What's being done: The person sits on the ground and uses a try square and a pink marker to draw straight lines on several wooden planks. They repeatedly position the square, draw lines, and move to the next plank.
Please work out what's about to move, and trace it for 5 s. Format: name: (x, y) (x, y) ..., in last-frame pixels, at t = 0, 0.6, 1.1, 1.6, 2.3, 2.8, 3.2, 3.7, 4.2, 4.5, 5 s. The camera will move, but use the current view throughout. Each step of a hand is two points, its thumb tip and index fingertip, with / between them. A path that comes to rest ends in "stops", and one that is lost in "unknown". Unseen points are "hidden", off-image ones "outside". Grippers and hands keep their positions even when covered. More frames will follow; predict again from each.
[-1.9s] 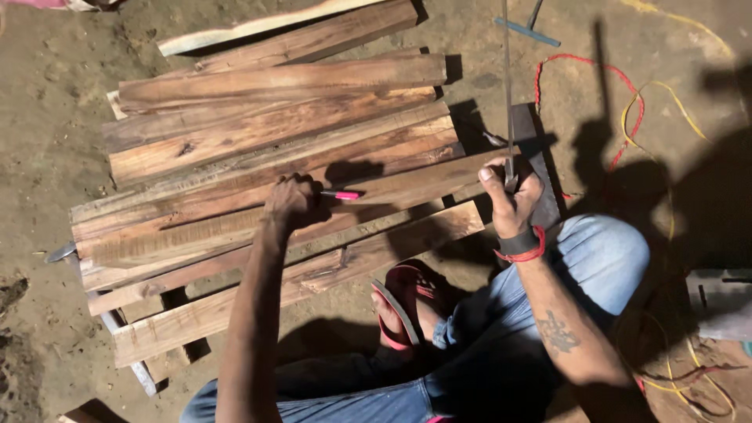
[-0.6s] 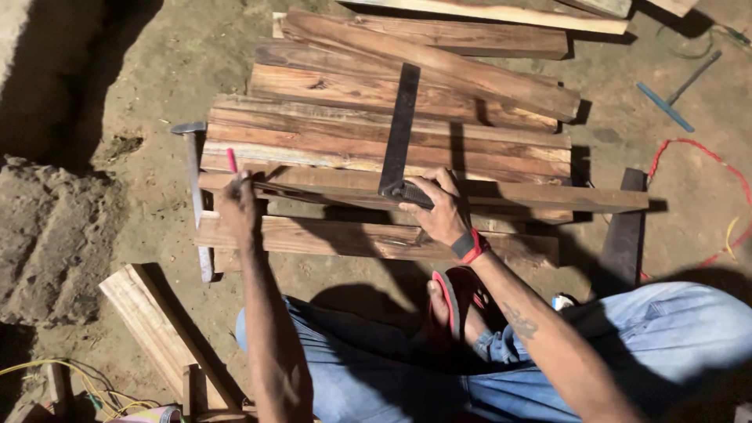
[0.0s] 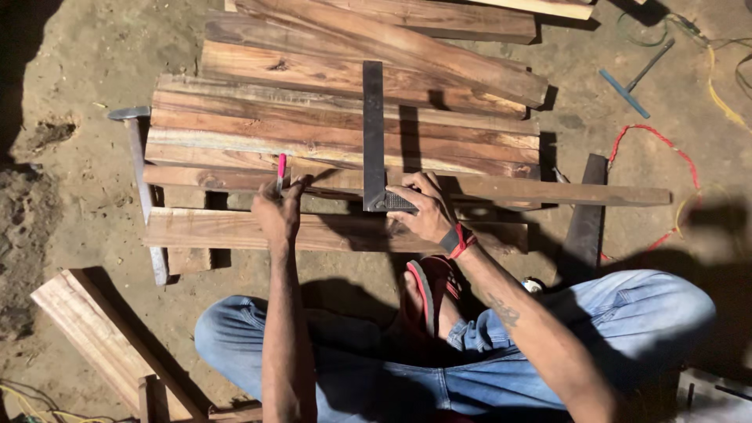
black metal try square: (374, 147) (369, 140) (369, 140) (367, 140) (365, 139) (367, 144) (350, 137) stops
pink marker: (281, 172) (278, 174) (263, 173) (329, 186) (336, 185) (305, 257) (293, 278) (299, 276) (289, 260) (310, 192) (275, 236)
left hand: (303, 182)/(293, 175) (303, 183)/(293, 176) (281, 178)/(286, 175) (350, 170)/(350, 162) (348, 177)/(351, 166) (324, 238)/(323, 232) (309, 251)/(304, 246) (313, 249)/(308, 244) (307, 227)/(305, 218) (317, 168)/(316, 157) (284, 205)/(282, 196)
right hand: (391, 217)/(390, 188) (384, 215)/(384, 187) (385, 219)/(381, 189) (390, 216)/(389, 195) (396, 215)/(389, 198) (383, 215)/(380, 186) (367, 213)/(365, 187) (362, 213)/(361, 187) (365, 213)/(359, 186) (373, 211)/(364, 189) (363, 212)/(358, 185)

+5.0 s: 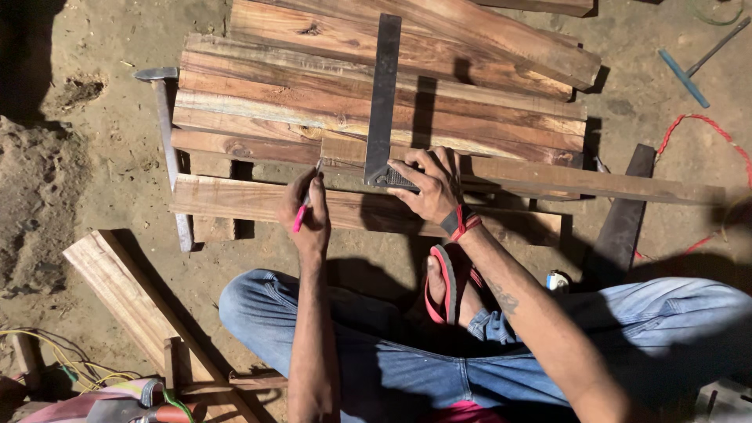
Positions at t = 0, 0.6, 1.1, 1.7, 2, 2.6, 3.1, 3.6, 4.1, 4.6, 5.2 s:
black metal try square: (382, 110) (382, 110) (380, 111) (380, 109) (381, 115) (219, 242) stops
pink marker: (302, 211) (352, 166) (348, 159) (346, 173) (326, 239) (277, 306) (285, 316) (280, 348) (278, 343) stops
light brown wooden plank: (522, 175) (525, 176) (527, 175) (527, 175) (530, 176) (527, 176) (479, 193) (397, 214) (397, 209) (402, 207) (389, 206)
left hand: (313, 180)/(311, 171) (365, 164)/(366, 143) (362, 150)/(364, 143) (362, 158)/(365, 142) (343, 212)/(345, 201) (288, 266)/(283, 266) (284, 273)/(282, 272) (283, 300)/(288, 295) (282, 296)/(286, 293) stops
right hand: (393, 193)/(390, 164) (413, 191)/(402, 176) (414, 191)/(407, 179) (412, 190)/(402, 174) (391, 195)/(390, 167) (472, 195)/(489, 151) (486, 186)/(482, 178) (390, 197)/(393, 177) (429, 241)/(419, 188) (433, 233)/(418, 184) (411, 231)/(407, 186)

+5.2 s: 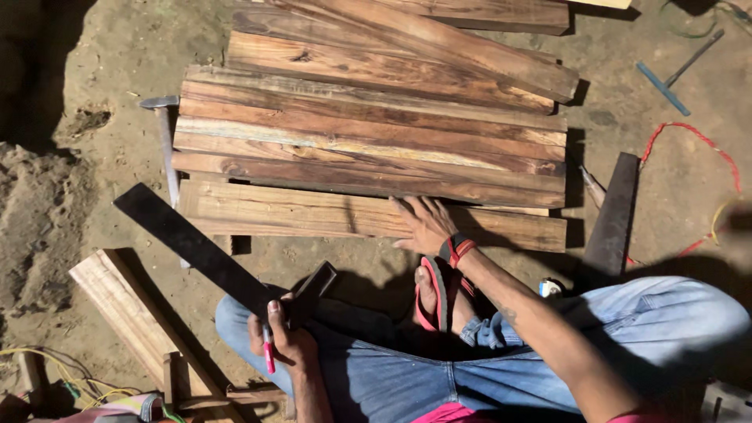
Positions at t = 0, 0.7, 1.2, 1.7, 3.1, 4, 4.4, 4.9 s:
black metal try square: (211, 261) (212, 258) (208, 259) (205, 262) (354, 188) (332, 184) stops
pink marker: (268, 351) (269, 349) (269, 349) (268, 351) (329, 265) (277, 241) stops
light brown wooden plank: (378, 219) (243, 202) stops
reddish brown wooden plank: (367, 179) (364, 180) (417, 176) (411, 198) (460, 222) (448, 221) stops
left hand: (272, 305)/(274, 301) (272, 304)/(274, 300) (270, 303)/(273, 299) (269, 305)/(271, 301) (339, 238)/(335, 225) (293, 219)/(282, 211) (296, 219)/(281, 211) (287, 214)/(274, 205)
right hand: (400, 242)/(394, 199) (389, 196)/(392, 172) (398, 179)/(403, 160) (426, 219)/(435, 205) (374, 271)/(367, 240) (355, 256)/(344, 229) stops

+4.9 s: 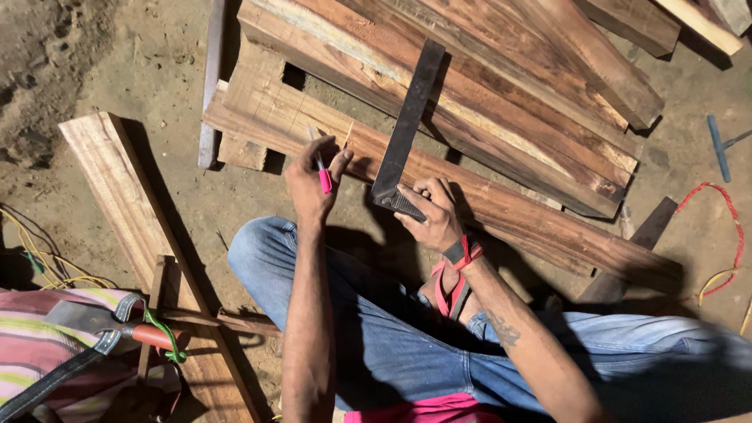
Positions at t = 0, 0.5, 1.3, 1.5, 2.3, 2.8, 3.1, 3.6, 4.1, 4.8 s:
black metal try square: (405, 129) (403, 132) (402, 134) (404, 133) (386, 122) (386, 120) (385, 123) (384, 122) (381, 122) (375, 118)
pink marker: (323, 174) (374, 163) (361, 194) (323, 203) (261, 202) (263, 206) (297, 188) (342, 170) (253, 204) (257, 205)
left hand: (347, 149)/(333, 134) (386, 151)/(384, 143) (369, 183)/(373, 177) (344, 192)/(347, 177) (268, 168)/(271, 157) (273, 170)/(274, 159) (316, 159)/(319, 148) (354, 170)/(353, 162) (268, 168)/(269, 155) (270, 172)/(270, 158)
right hand: (399, 218)/(400, 188) (406, 218)/(408, 199) (400, 218)/(413, 206) (400, 217)/(397, 188) (380, 208)/(381, 177) (381, 208)/(380, 177) (390, 206)/(383, 181) (386, 208)/(393, 192) (378, 206)/(376, 175) (372, 204)/(371, 174)

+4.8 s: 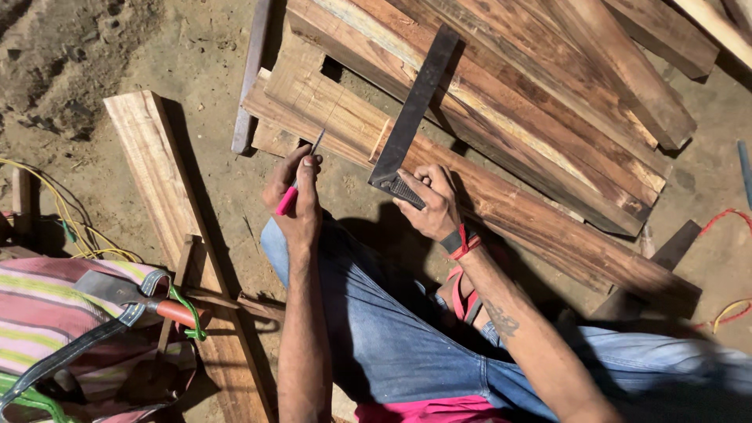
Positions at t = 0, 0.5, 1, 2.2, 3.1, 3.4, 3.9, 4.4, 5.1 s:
black metal try square: (410, 118) (410, 118) (410, 115) (484, 203) (277, 230) (254, 185) (464, 127) (492, 166) (506, 174)
pink marker: (290, 194) (291, 196) (374, 145) (537, 235) (554, 230) (417, 174) (574, 227) (555, 226) (557, 229)
reddish brown wooden plank: (535, 223) (531, 222) (541, 224) (533, 232) (491, 209) (383, 156) (370, 151) (382, 159) (385, 161)
left hand: (305, 162)/(306, 148) (308, 162)/(308, 148) (391, 133)/(392, 123) (469, 298)/(471, 261) (311, 241)/(280, 218) (316, 232)/(290, 204) (438, 225)/(443, 193) (441, 237)/(455, 215) (453, 240)/(465, 220)
right hand: (398, 203)/(400, 172) (397, 204)/(399, 172) (405, 205)/(410, 187) (562, 240)/(567, 221) (539, 259)/(561, 212) (412, 189)/(430, 146) (551, 223)/(551, 224) (530, 225)/(535, 230) (532, 226)/(534, 232)

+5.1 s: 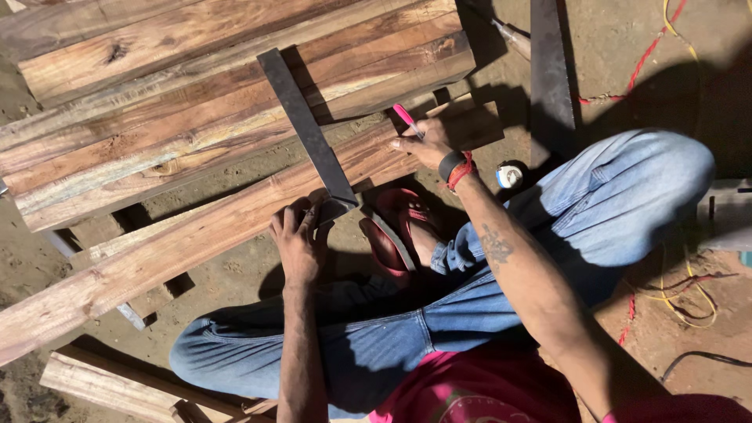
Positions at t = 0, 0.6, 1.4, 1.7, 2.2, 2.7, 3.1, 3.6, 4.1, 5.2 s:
pink marker: (408, 119) (408, 120) (405, 122) (404, 122) (405, 123) (405, 123) (405, 123) (407, 117) (389, 120) (390, 123)
left hand: (329, 223)/(319, 201) (331, 225)/(322, 203) (329, 226)/(321, 203) (329, 228)/(321, 203) (332, 227)/(320, 202) (330, 227)/(321, 203) (332, 227)/(321, 202) (330, 225)/(321, 202) (331, 224)/(321, 200) (326, 227)/(331, 188)
right hand: (385, 140)/(397, 137) (382, 140)/(394, 137) (384, 141)/(399, 134) (384, 143)/(398, 136) (384, 144)/(396, 139) (382, 142)/(396, 136) (383, 143)/(397, 136) (387, 140)/(395, 135) (375, 137)/(401, 125) (372, 134)/(398, 119)

